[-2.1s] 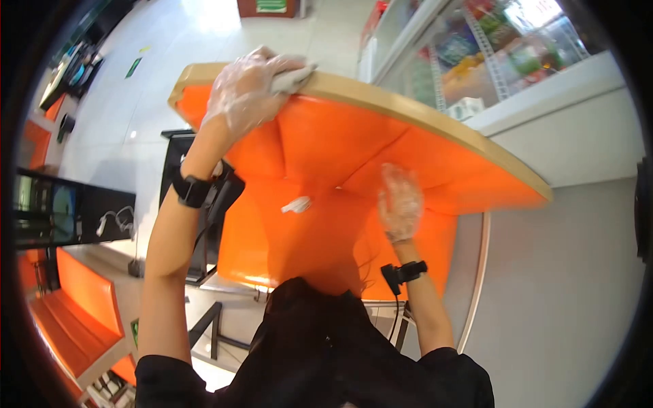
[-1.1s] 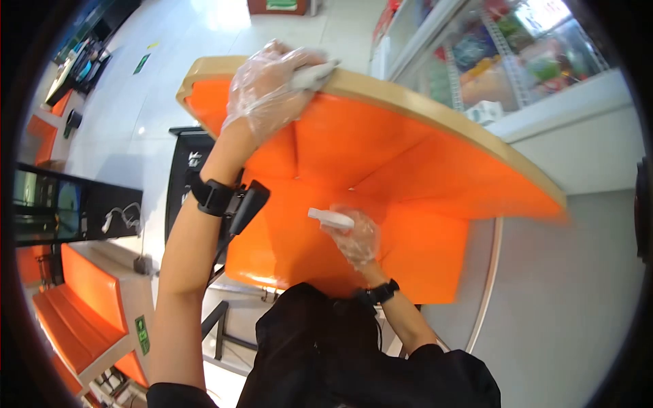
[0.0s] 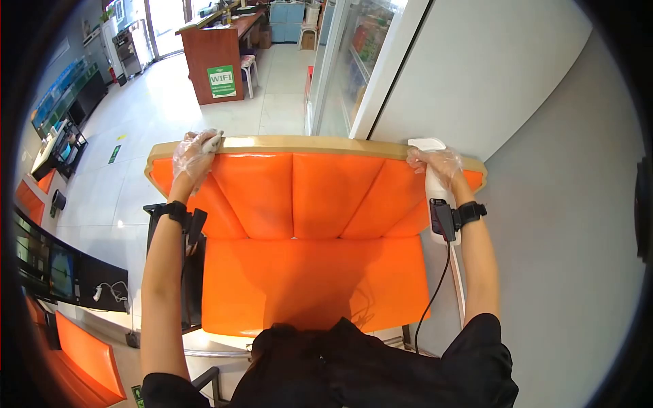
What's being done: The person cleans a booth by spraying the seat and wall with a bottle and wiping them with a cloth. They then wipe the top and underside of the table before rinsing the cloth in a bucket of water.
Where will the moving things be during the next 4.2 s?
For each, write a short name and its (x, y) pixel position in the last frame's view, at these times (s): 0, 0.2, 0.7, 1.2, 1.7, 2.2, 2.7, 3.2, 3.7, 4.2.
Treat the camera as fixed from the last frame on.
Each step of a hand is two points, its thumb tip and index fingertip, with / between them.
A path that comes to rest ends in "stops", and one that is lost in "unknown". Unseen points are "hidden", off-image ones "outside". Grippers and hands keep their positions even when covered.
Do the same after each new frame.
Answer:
white spray bottle: (437, 186) (434, 181) (436, 181) (453, 189) (437, 184) (355, 167) (311, 157) (272, 155) (213, 151) (199, 152)
light grey cloth: (212, 143) (212, 144) (211, 144) (212, 143) (210, 143) (209, 142) (209, 143) (191, 188) (187, 259) (185, 267)
left hand: (217, 137)/(217, 135) (217, 140)/(217, 138) (218, 139)/(218, 136) (219, 139)/(219, 136) (217, 140)/(216, 135) (214, 137)/(211, 134) (214, 138)/(212, 133) (196, 195)/(189, 174) (189, 264)/(183, 244) (187, 268)/(183, 247)
right hand: (413, 152)/(411, 157) (406, 153)/(413, 158) (410, 150)/(417, 160) (433, 159)/(437, 165) (413, 157)/(422, 162) (320, 138)/(330, 148) (270, 134)/(287, 151) (230, 132)/(250, 153) (176, 148)/(196, 145) (161, 142)/(177, 147)

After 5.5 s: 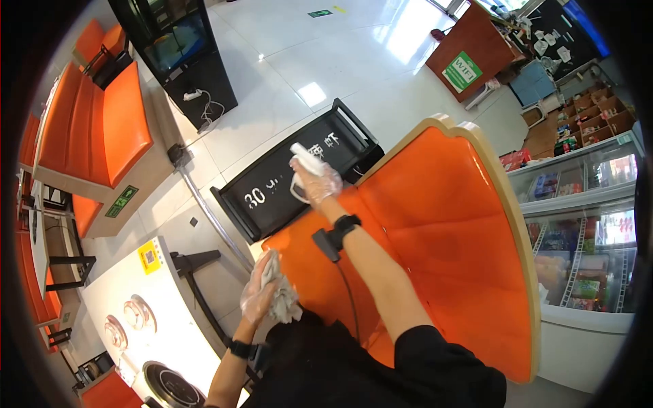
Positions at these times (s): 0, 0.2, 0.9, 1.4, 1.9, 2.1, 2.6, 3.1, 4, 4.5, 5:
white spray bottle: (307, 168) (279, 169) (276, 185) stops
light grey cloth: (281, 291) (262, 289) (310, 270) (471, 342) (489, 393) (486, 381) (485, 341) (521, 371) (519, 357) (520, 346) (523, 366)
left hand: (278, 281)/(269, 254) (259, 281)/(251, 256) (305, 264)/(308, 239) (470, 341)/(481, 317) (530, 342)/(532, 337) (553, 315)/(551, 308) (541, 332)/(539, 329) (558, 301)/(554, 294) (547, 289)/(537, 283) stops
right hand: (291, 161)/(302, 167) (262, 162)/(271, 162) (334, 226)/(341, 201) (466, 346)/(499, 322) (496, 395)/(510, 384) (499, 381)/(507, 373) (505, 333)/(502, 331) (530, 370)/(540, 366) (512, 361)/(523, 352) (510, 353)/(522, 344) (513, 371)/(525, 365)

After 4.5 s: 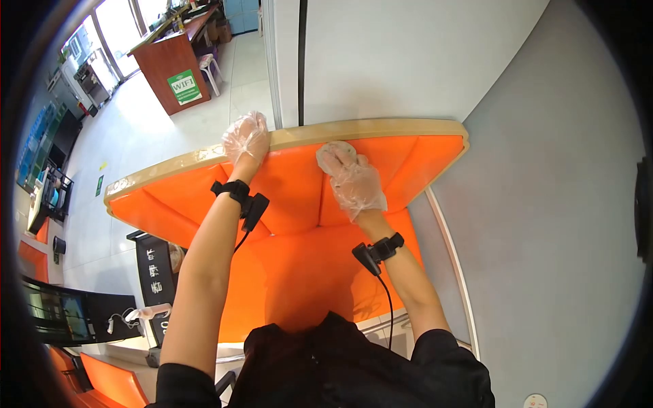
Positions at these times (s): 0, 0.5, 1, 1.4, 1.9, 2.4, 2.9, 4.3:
light grey cloth: (336, 159) (397, 148) (445, 164) (444, 153) (340, 168) (417, 155) (340, 157) (319, 169)
left hand: (260, 114)/(255, 125) (259, 116)/(255, 123) (260, 116)/(257, 123) (275, 132)/(274, 129) (332, 184)/(330, 175) (265, 222)/(269, 218) (288, 226)/(293, 224) (335, 184)/(297, 147)
right hand: (342, 176)/(332, 155) (397, 168)/(396, 145) (450, 152)/(454, 144) (450, 134)/(451, 120) (324, 133)/(323, 135) (410, 125)/(413, 148) (334, 137)/(333, 130) (334, 154)/(320, 134)

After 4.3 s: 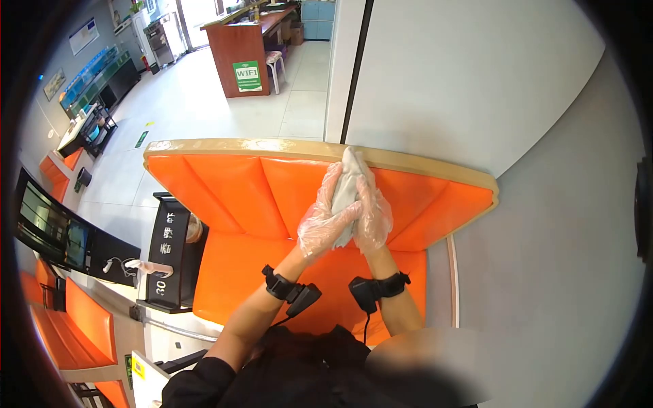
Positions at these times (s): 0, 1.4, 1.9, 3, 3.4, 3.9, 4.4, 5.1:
light grey cloth: (348, 189) (267, 152) (368, 177) (313, 177) (357, 174) (262, 152) (340, 184) (303, 172)
left hand: (359, 207)/(334, 163) (293, 145)/(294, 148) (408, 176)/(405, 171) (357, 172)/(352, 167) (401, 178)/(398, 173) (290, 149)/(279, 143) (379, 181)/(374, 176) (340, 165)/(336, 153)
right hand: (365, 178)/(357, 157) (409, 156)/(403, 156) (403, 173)/(401, 155) (357, 169)/(358, 155) (400, 177)/(403, 178) (290, 149)/(290, 138) (386, 173)/(385, 158) (341, 162)/(342, 143)

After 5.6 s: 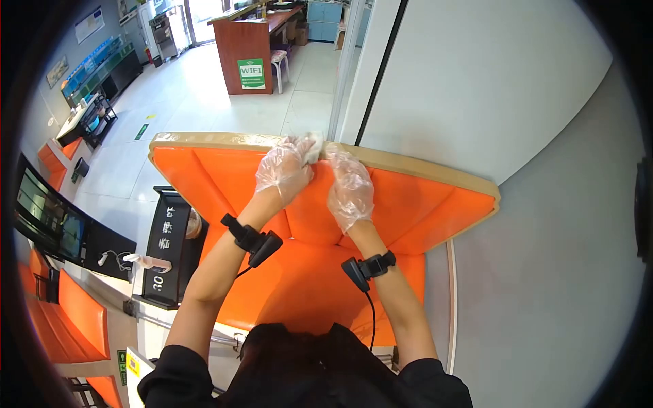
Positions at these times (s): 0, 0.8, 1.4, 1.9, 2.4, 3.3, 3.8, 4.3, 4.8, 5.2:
light grey cloth: (304, 151) (294, 165) (329, 168) (336, 168) (425, 184) (306, 220) (290, 239) (275, 236) (280, 243) (238, 253)
left hand: (307, 166)/(310, 141) (287, 177)/(310, 155) (340, 183)/(350, 163) (352, 186)/(361, 168) (441, 200)/(453, 184) (301, 210)/(312, 192) (273, 218)/(287, 209) (249, 222)/(260, 216) (263, 232)/(264, 227) (236, 234)/(239, 234)
right hand: (338, 181)/(329, 152) (343, 212)/(334, 183) (356, 200)/(358, 169) (370, 200)/(375, 168) (441, 209)/(465, 189) (327, 209)/(318, 196) (297, 236)/(281, 233) (277, 228)/(280, 223) (295, 237)/(296, 222) (266, 254)/(273, 212)

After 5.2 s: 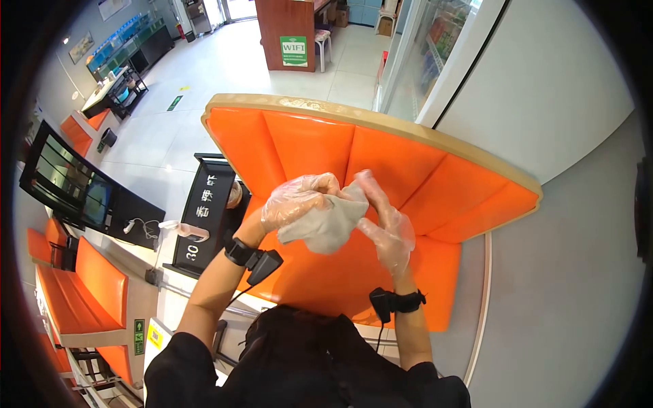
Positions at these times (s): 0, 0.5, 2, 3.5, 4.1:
light grey cloth: (326, 219) (328, 210) (324, 124) (327, 136) (312, 138)
left hand: (327, 198)/(328, 199) (317, 218)/(321, 206) (284, 196)/(291, 180) (265, 211)/(269, 200) (253, 213)/(257, 203)
right hand: (359, 221)/(367, 180) (340, 196)/(331, 192) (317, 115)/(315, 97) (323, 136)/(317, 107) (314, 138)/(299, 117)

